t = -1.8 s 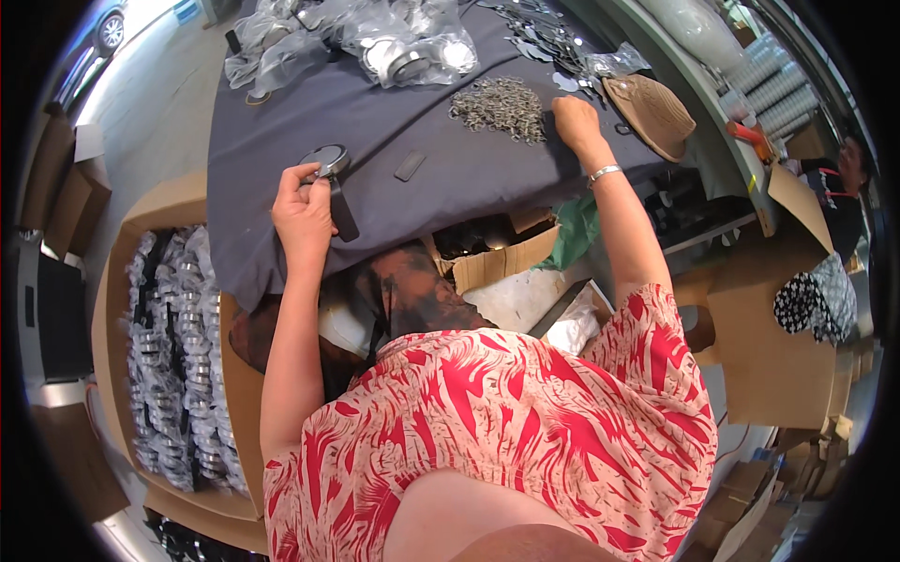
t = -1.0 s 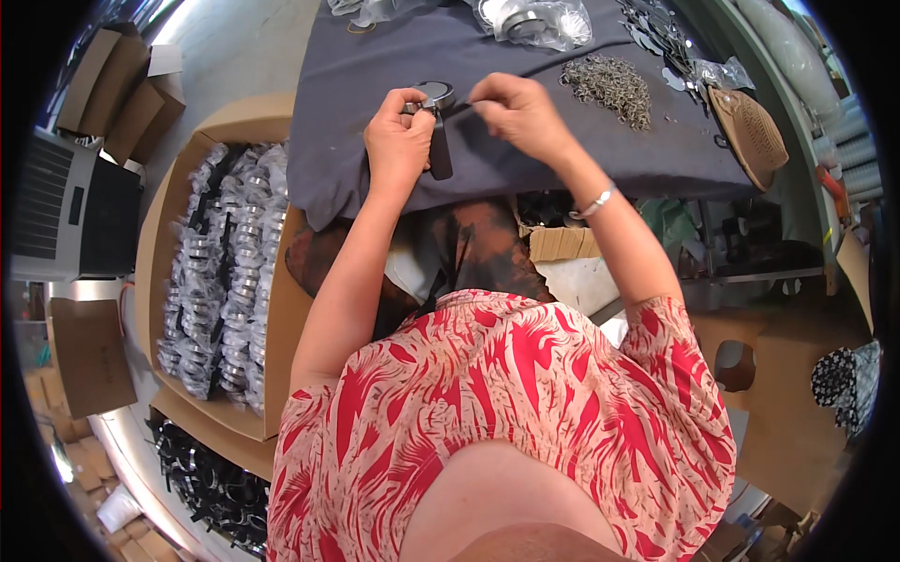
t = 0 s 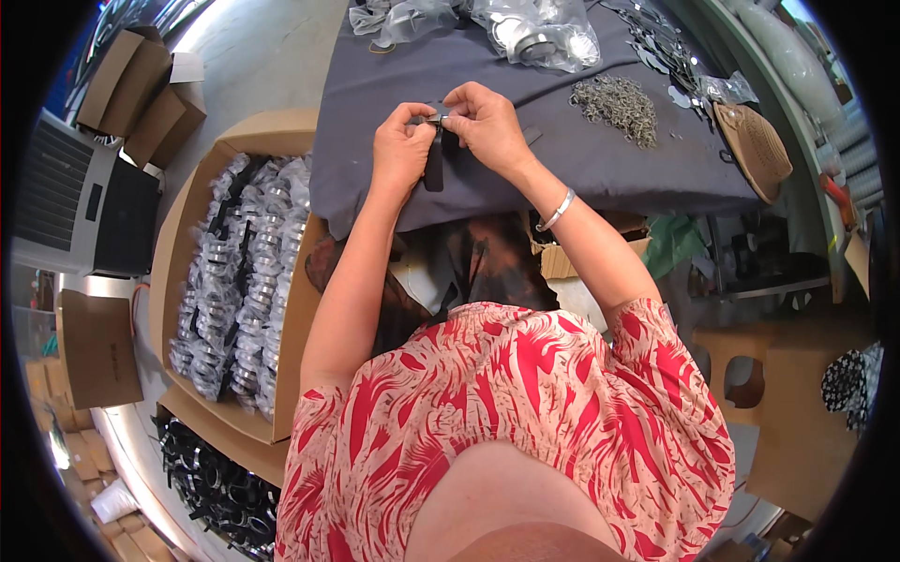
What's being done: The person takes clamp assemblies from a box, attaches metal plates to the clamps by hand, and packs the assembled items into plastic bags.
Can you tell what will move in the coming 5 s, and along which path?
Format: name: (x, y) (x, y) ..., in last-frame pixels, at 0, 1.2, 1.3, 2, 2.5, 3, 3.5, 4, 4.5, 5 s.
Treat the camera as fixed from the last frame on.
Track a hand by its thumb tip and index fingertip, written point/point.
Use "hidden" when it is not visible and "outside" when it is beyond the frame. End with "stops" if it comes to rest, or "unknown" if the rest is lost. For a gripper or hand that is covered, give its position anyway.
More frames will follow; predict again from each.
black-handled steel ring clamp with lid: (436, 129) (412, 134) (419, 130) (444, 129) (437, 129) (432, 140) (441, 128) (454, 98) (595, 34) hidden
small flat dark rectangular tool: (530, 136) hidden hidden (524, 141) (450, 132) (446, 126) (429, 114) (480, 127) (523, 141) (523, 141)
left hand: (430, 123)/(434, 117) (416, 123)/(413, 126) (415, 124)/(412, 126) (429, 126)/(427, 127) (430, 128)/(428, 131) (434, 146)/(427, 132) (434, 138)/(423, 126) (444, 112)/(441, 106) (471, 129)/(461, 113) (426, 152)/(424, 134)
right hand: (447, 118)/(448, 106) (419, 126)/(421, 114) (435, 113)/(437, 107) (531, 137)/(547, 121) (457, 141)/(457, 128) (451, 138)/(450, 122) (439, 131)/(439, 119) (526, 117)/(542, 87) (631, 29)/(628, 31) (448, 77)/(439, 70)

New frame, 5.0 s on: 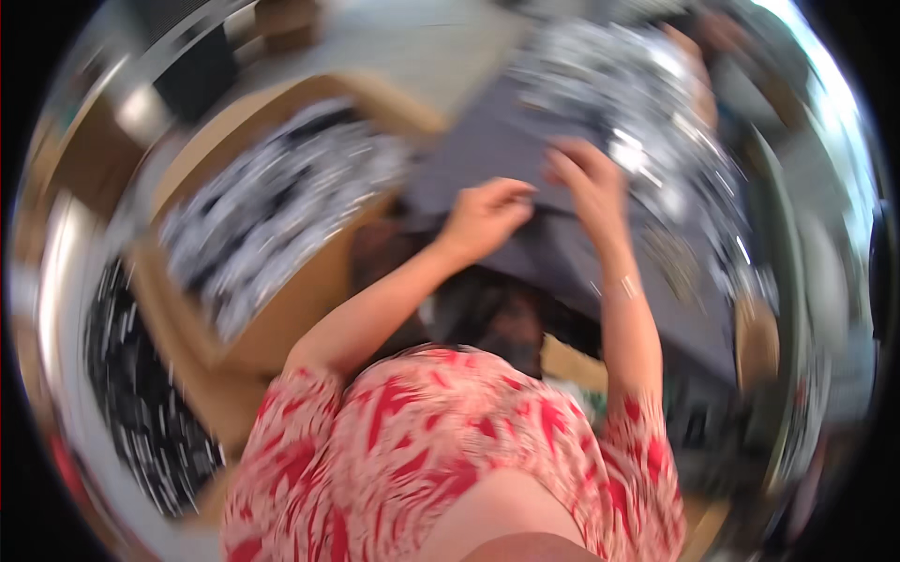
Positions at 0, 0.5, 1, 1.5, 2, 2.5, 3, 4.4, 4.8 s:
black-handled steel ring clamp: hidden hidden hidden (464, 189) (543, 184) (534, 184) stops
left hand: (517, 206)/(522, 191) (147, 380)/(140, 382) (109, 363)/(109, 358) (424, 184)/(429, 181) (526, 219)/(516, 217) (517, 209)/(534, 173) (521, 198)/(529, 176) (525, 206)/(533, 178) (529, 201)/(533, 177)
right hand: (568, 162)/(562, 152) (471, 195)/(465, 193) (472, 205)/(471, 201) (454, 200)/(462, 177) (567, 174)/(547, 189) (685, 280)/(686, 278) (684, 291)/(687, 288) (713, 295)/(713, 289) (710, 302)/(710, 297)

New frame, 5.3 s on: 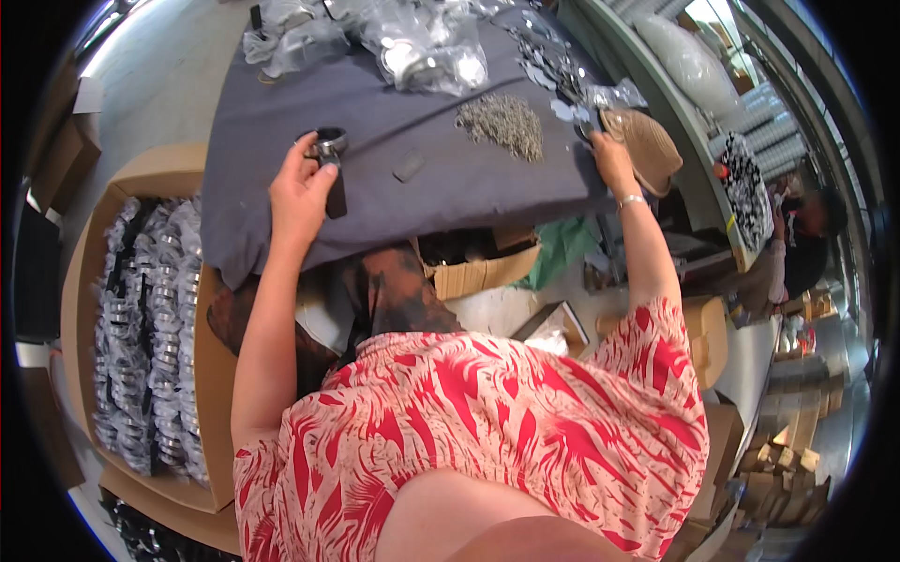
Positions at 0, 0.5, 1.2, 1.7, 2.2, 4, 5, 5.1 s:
round metal lid plate: (585, 135) (374, 96) (318, 140) (311, 141) (312, 143) (327, 143) stops
left hand: (333, 170)/(322, 142) (336, 173)/(309, 136) (337, 175)/(308, 137) (338, 176)/(318, 142) (335, 174)/(325, 147) (313, 158)/(315, 145) (321, 163)/(321, 150) (321, 161)/(320, 152)
right hand: (596, 148)/(598, 147) (383, 108)/(383, 98) (337, 133)/(332, 126) (337, 145)/(335, 139) (333, 151)/(331, 142) (583, 149)/(592, 145) (519, 163)/(520, 160) (521, 159)/(523, 158)

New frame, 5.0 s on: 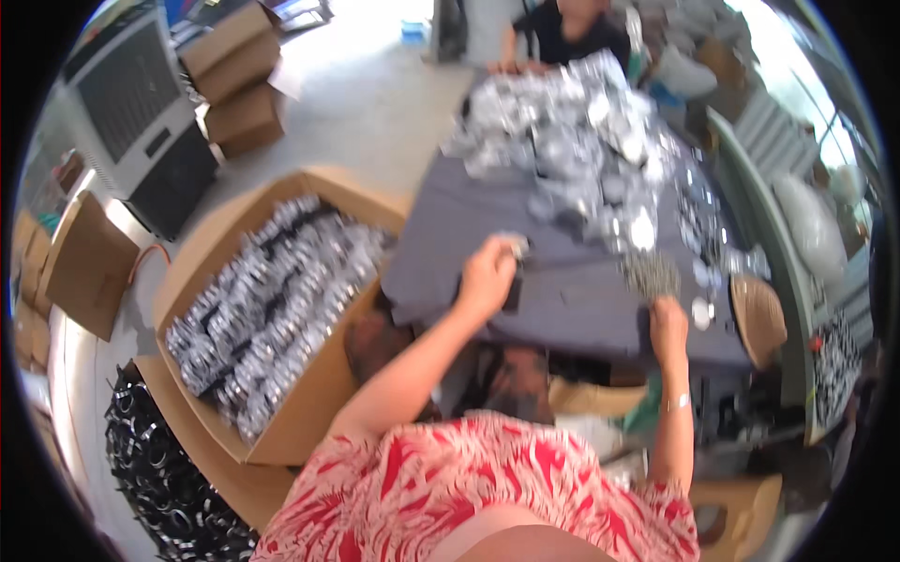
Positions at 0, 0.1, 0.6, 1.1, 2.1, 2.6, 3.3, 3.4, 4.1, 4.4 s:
right hand: (654, 310)/(656, 308) (656, 307)/(658, 306) (689, 299)/(686, 298) (647, 298)/(657, 300) (527, 255)/(530, 252) (523, 260)/(526, 257) (676, 202)/(747, 126) (716, 246)/(823, 189) (796, 242)/(865, 230) (797, 188)/(839, 171)

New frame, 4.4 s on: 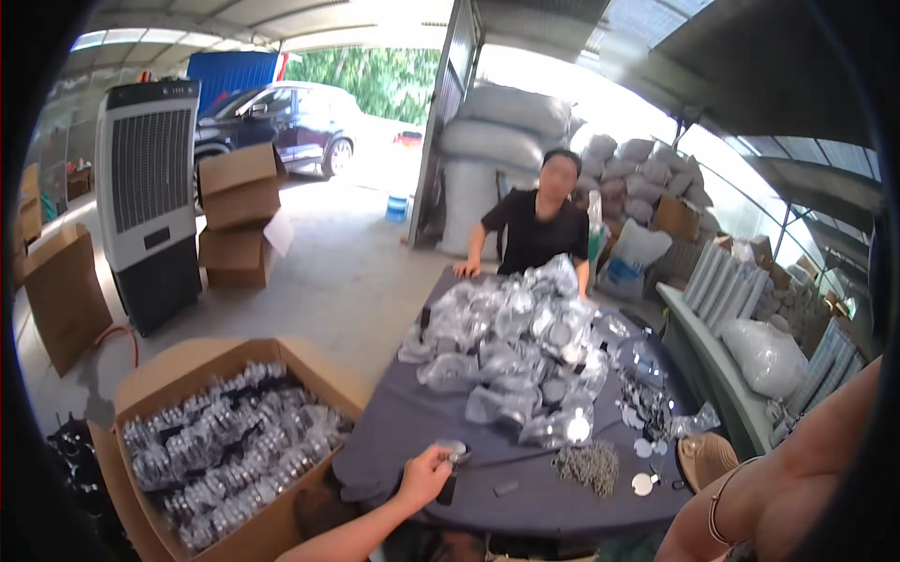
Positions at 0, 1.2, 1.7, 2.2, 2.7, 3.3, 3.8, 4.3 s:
small metal spring: hidden hidden hidden hidden hidden (587, 460) (458, 455) (456, 455)
right hand: (612, 444)/(638, 436) (586, 490)/(586, 489) (613, 478)/(619, 470) (622, 472)/(624, 470) (617, 470)/(616, 473) (589, 462)/(589, 457) (468, 455)/(467, 454) (465, 455)/(463, 457)

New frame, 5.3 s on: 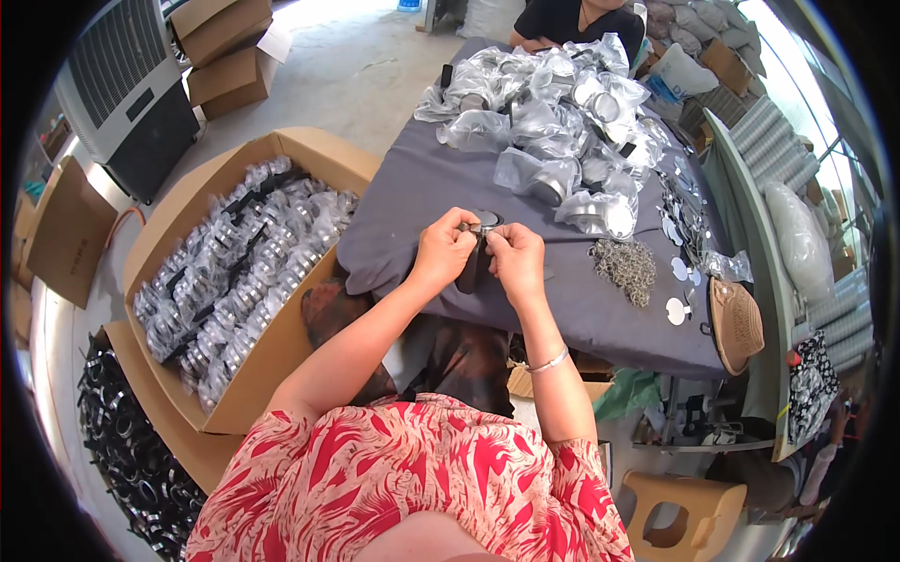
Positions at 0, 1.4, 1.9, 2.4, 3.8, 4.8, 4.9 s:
small flat dark rectangular tool: (541, 275) (541, 275) (540, 273) (539, 272) (472, 229) (490, 228) (534, 233)
left hand: (468, 236)/(473, 227) (471, 235)/(478, 229) (477, 240)/(482, 231) (472, 241)/(466, 235) (458, 248)/(453, 240) (464, 243)/(460, 230) (466, 241)/(461, 231)
right hand: (493, 229)/(493, 235) (489, 233)/(491, 239) (485, 249)/(501, 238) (542, 275)/(557, 264) (467, 246)/(471, 236) (494, 234)/(498, 232) (523, 236)/(528, 234)

